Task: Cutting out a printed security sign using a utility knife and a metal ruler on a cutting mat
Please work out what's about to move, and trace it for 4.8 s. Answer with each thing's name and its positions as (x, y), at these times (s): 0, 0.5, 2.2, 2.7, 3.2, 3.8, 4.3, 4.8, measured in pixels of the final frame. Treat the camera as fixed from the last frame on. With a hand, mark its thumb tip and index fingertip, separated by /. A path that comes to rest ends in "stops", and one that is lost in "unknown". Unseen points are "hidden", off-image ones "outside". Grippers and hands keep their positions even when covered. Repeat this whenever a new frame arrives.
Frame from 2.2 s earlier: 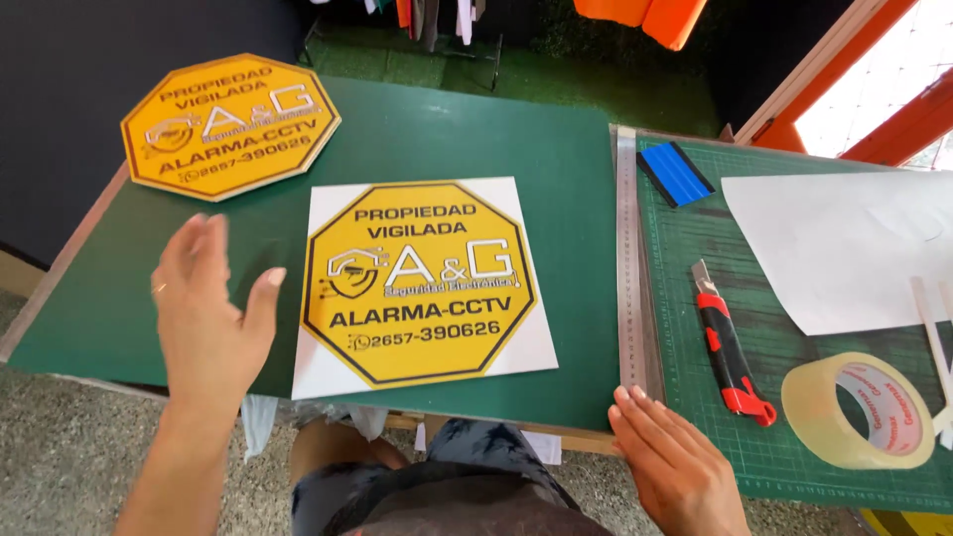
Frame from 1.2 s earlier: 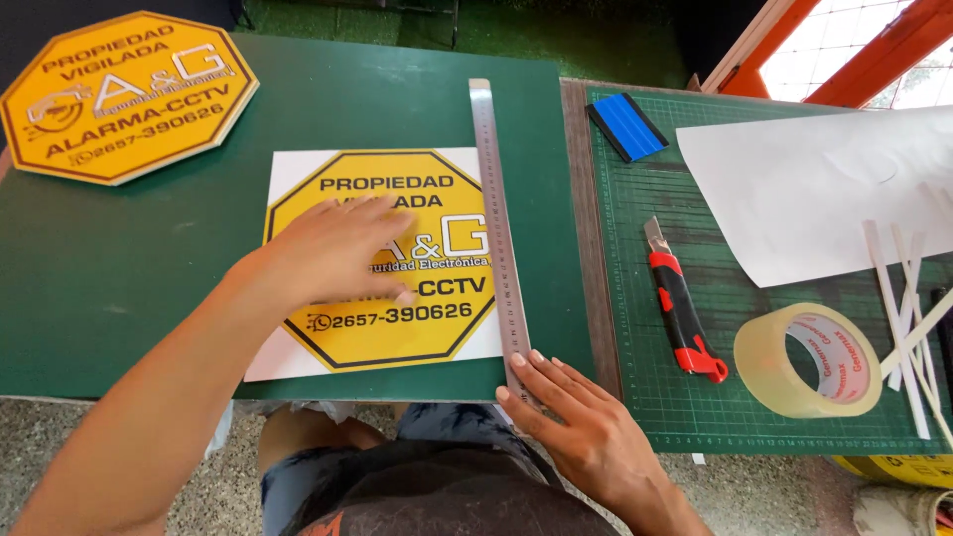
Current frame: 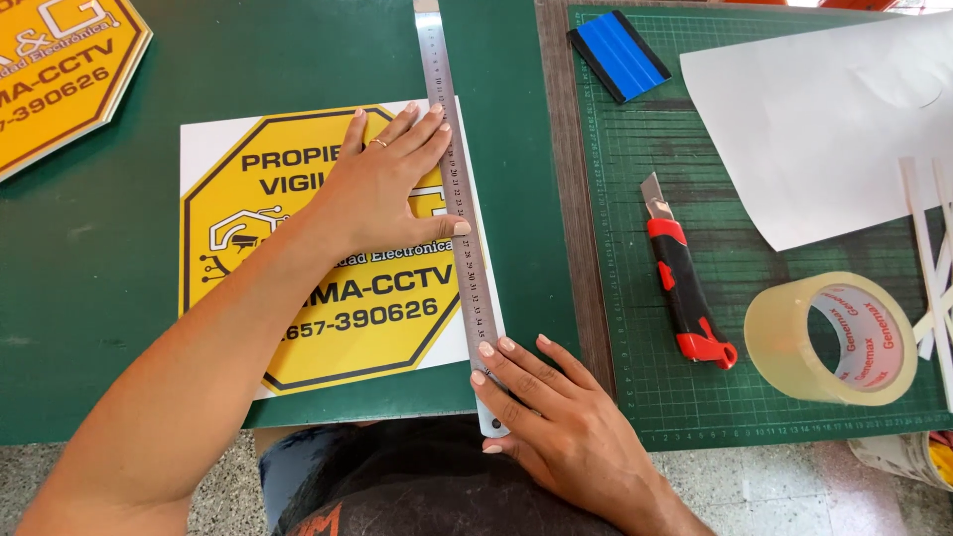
metal ruler: (462, 220) (464, 221) (458, 243) (458, 243) (458, 243) (461, 220) stops
red and black utility knife: (681, 277) (681, 277) (681, 277) (681, 277) (681, 277) (681, 277) (658, 232) (483, 155)
right hand: (480, 441)/(476, 382) (483, 438)/(479, 382) (633, 164)/(650, 111) (642, 450)/(668, 375) outside/(576, 530) (642, 324)/(681, 270) (664, 272)/(685, 222) (481, 179)/(495, 131)

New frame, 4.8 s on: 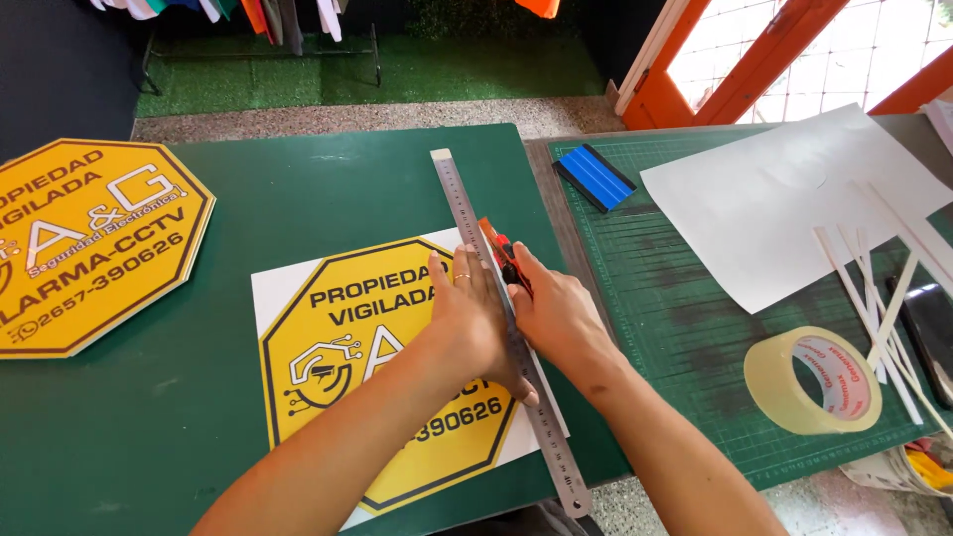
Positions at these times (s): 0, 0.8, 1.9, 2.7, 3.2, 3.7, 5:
red and black utility knife: (511, 268) (529, 334) (611, 525) (516, 271) (503, 267) (495, 267) (621, 528)
left hand: (544, 415)/(494, 272) (537, 406)/(494, 272) (535, 409)/(497, 273) (535, 407)/(490, 271) (528, 403)/(484, 266) (540, 412)/(496, 274) (531, 399)/(497, 263)
right hand: (513, 288)/(515, 247) (547, 375)/(527, 318) outside/(618, 487) (521, 289)/(522, 243) (512, 284)/(512, 241) (512, 278)/(499, 243) outside/(623, 481)

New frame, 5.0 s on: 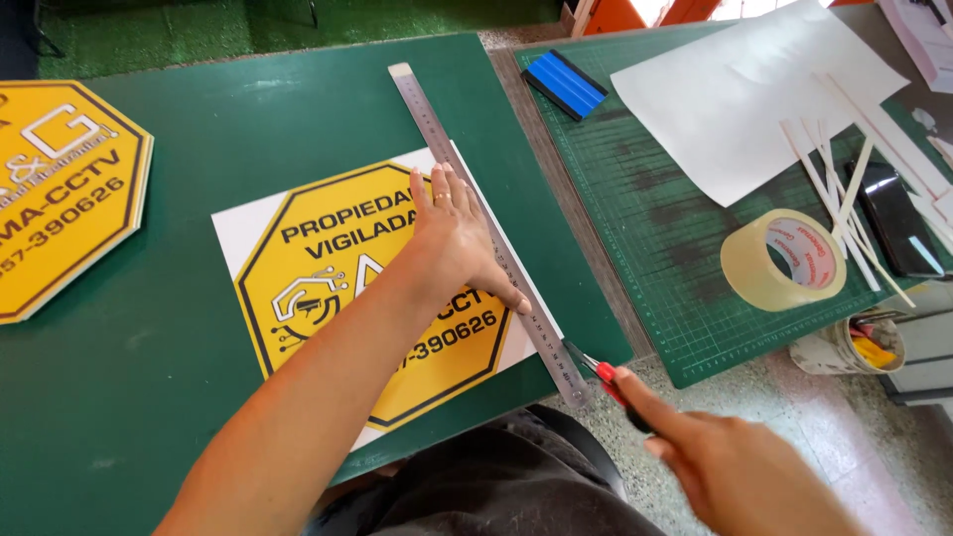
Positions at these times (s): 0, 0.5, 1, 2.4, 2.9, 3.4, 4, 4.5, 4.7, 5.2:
red and black utility knife: (624, 393) (486, 178) (479, 180) (609, 412) (538, 215) (477, 182) (477, 178) (475, 174) (475, 176) (526, 273)
left hand: (521, 314)/(473, 186) (521, 307)/(460, 191) (514, 235)/(472, 192) (520, 324)/(466, 192) (525, 322)/(466, 189) (525, 322)/(464, 192) (520, 329)/(464, 195) (528, 328)/(467, 196) (527, 323)/(468, 196) (521, 319)/(468, 197)
right hand: (653, 452)/(616, 372) (493, 206)/(487, 159) (493, 200)/(481, 169) (631, 473)/(604, 388) (548, 255)/(545, 188) (481, 209)/(470, 159) (482, 202)/(474, 158) (484, 201)/(472, 162) (484, 198)/(472, 165) (548, 320)/(522, 255)

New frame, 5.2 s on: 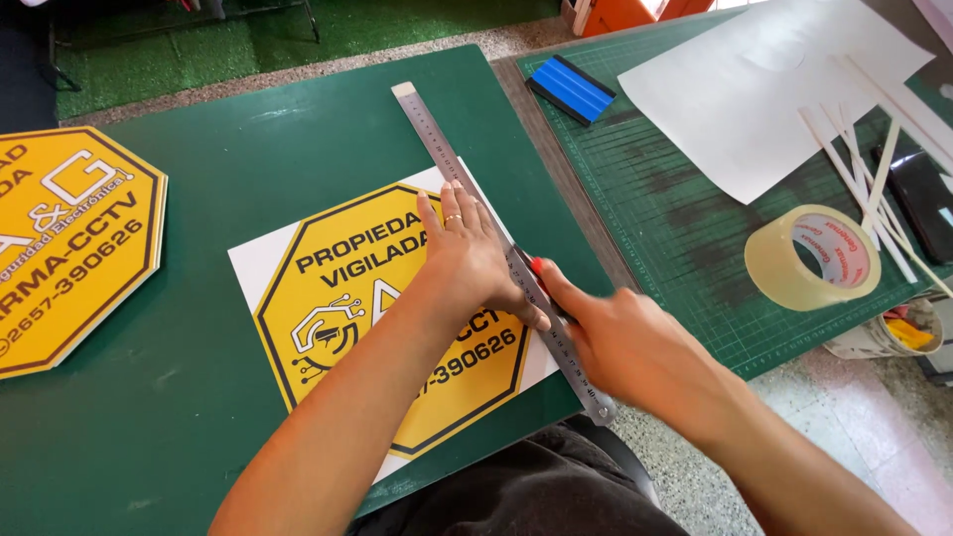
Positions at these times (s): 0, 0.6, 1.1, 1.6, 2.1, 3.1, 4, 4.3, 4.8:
red and black utility knife: (545, 283) (634, 419) (564, 216) (491, 193) (487, 192) (551, 288) (658, 328) (504, 193) (496, 197)
left hand: (541, 327)/(481, 205) (544, 335)/(478, 204) (544, 330)/(480, 198) (540, 336)/(476, 205) (545, 336)/(481, 207) (547, 327)/(480, 202) (545, 333)/(480, 200) (537, 336)/(468, 197) (530, 293)/(474, 203)
right hand: (571, 331)/(539, 265) (662, 487)/(627, 394) (573, 259)/(568, 190) (502, 214)/(488, 169) (493, 214)/(481, 173) (571, 326)/(540, 271) (670, 376)/(657, 290) (509, 219)/(500, 171) (505, 219)/(492, 175)

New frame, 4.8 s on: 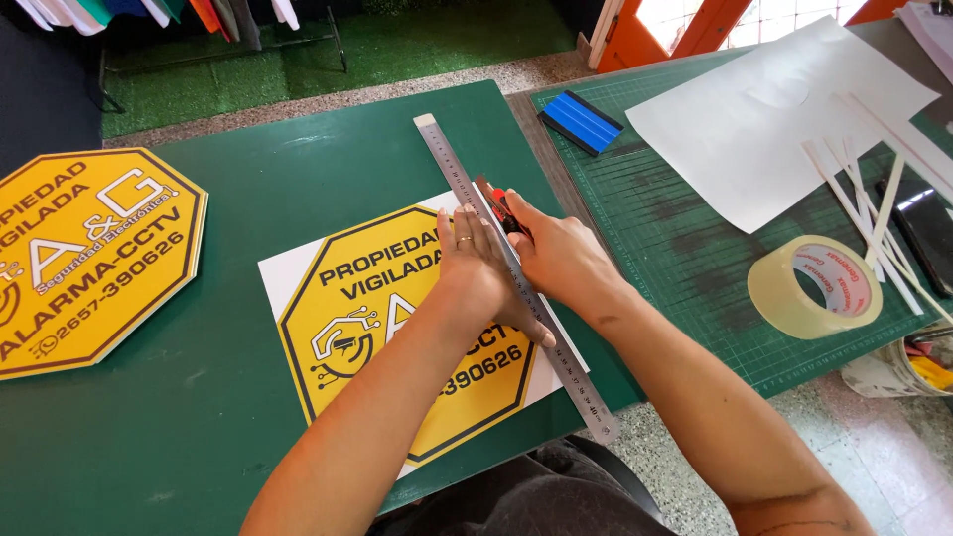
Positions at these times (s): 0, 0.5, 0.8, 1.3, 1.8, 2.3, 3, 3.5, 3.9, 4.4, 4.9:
red and black utility knife: (508, 217) (507, 216) (506, 210) (536, 254) (622, 385) (673, 404) (505, 226) (504, 216) (507, 218) (571, 321) (638, 429)
left hand: (539, 310)/(487, 223) (536, 307)/(484, 218) (542, 345)/(487, 224) (552, 349)/(490, 221) (553, 348)/(491, 215) (551, 347)/(492, 217) (515, 280)/(492, 219) (549, 347)/(491, 220) (556, 349)/(487, 217) (551, 343)/(489, 220) (546, 347)/(490, 218)
right hand: (516, 239)/(505, 197) (514, 234)/(503, 198) (508, 219)/(497, 194) (540, 277)/(522, 239) (648, 438)/(610, 362) (703, 460)/(669, 367) (516, 249)/(503, 205) (514, 239)/(501, 198) (511, 235)/(496, 199) (589, 362)/(557, 299) (666, 486)/(625, 400)

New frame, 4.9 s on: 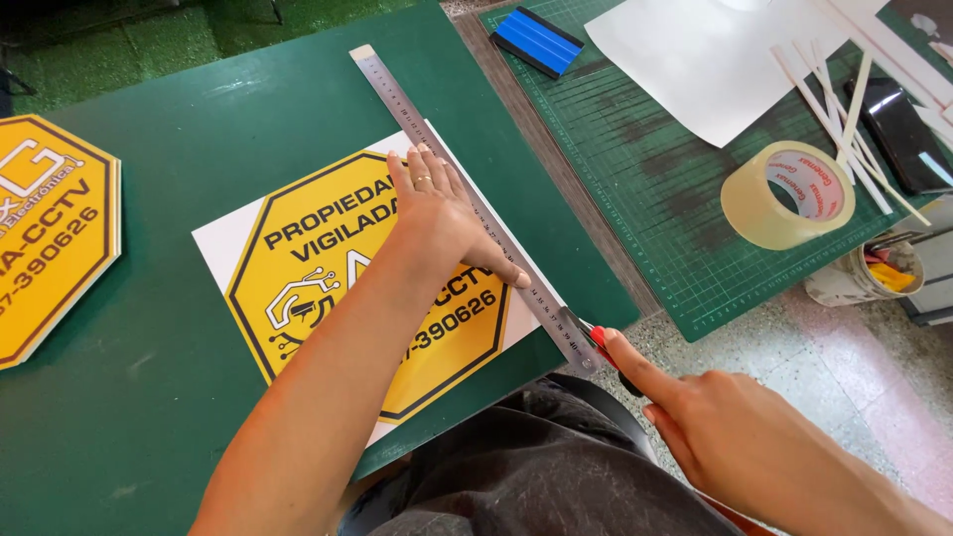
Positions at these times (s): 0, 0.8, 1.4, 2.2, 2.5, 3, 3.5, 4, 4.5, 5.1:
metal ruler: (471, 208) (466, 211) (468, 213) (473, 215) (472, 216) (475, 213) (474, 210) (474, 212) (470, 218) (548, 139)
red and black utility knife: (616, 359) (713, 328) (542, 201) (462, 154) (462, 153) (484, 190) (555, 277) (654, 321) (681, 198) (681, 198)
left hand: (519, 289)/(447, 160) (519, 291)/(442, 162) (517, 287)/(441, 168) (472, 203)/(446, 160) (517, 287)/(444, 166) (525, 297)/(448, 163) (520, 281)/(449, 164) (524, 288)/(446, 156) (462, 208)/(415, 156) (488, 226)/(498, 201)
right hand: (647, 410)/(602, 332) (718, 366)/(702, 313) (548, 234)/(534, 171) (467, 180)/(456, 133) (470, 175)/(452, 136) (500, 220)/(472, 165) (583, 329)/(545, 259) (678, 368)/(638, 280) (599, 301)/(609, 225) (617, 291)/(600, 269)

